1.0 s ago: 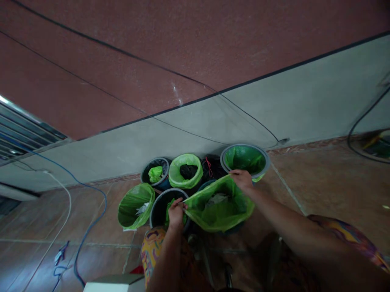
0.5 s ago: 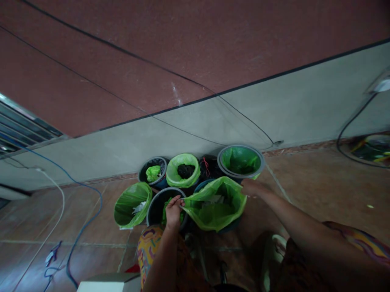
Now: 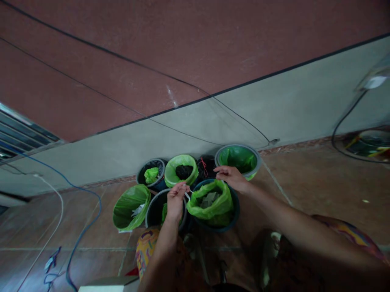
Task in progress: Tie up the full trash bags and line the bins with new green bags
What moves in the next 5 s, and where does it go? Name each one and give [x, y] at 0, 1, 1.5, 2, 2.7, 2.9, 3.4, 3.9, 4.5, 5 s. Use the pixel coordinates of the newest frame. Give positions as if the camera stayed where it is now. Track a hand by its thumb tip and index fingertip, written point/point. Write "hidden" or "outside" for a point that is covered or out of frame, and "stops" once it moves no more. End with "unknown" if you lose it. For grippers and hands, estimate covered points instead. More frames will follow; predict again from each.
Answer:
green trash bag with white drawstring: [211, 204] [215, 203] [214, 198] [216, 202] [212, 203] [211, 204] [205, 203] [203, 205] [206, 205] [207, 205]
right hand: [218, 178]/[213, 174] [207, 170]/[206, 175] [207, 165]/[205, 170] [207, 161]/[206, 167] [222, 181]/[219, 173] [225, 191]/[229, 189] [200, 173]/[212, 181] [200, 175]/[208, 182] [202, 175]/[206, 179] [212, 183]/[218, 188]

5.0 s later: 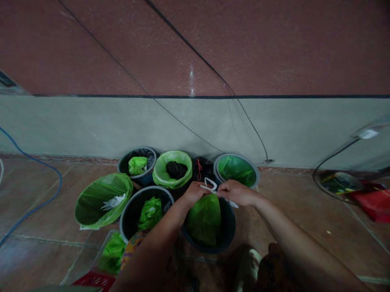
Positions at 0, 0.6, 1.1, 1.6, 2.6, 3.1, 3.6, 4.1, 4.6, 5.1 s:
left hand: [212, 192]/[213, 192] [214, 192]/[216, 191] [211, 187]/[216, 188] [209, 188]/[215, 189] [209, 190]/[215, 189] [208, 191]/[210, 195] [209, 182]/[207, 189] [215, 192]/[214, 189] [217, 186]/[215, 190] [210, 180]/[210, 182]
right hand: [216, 195]/[222, 202] [218, 194]/[214, 194] [217, 183]/[214, 184] [223, 182]/[213, 172] [212, 178]/[216, 190] [214, 184]/[217, 191] unknown

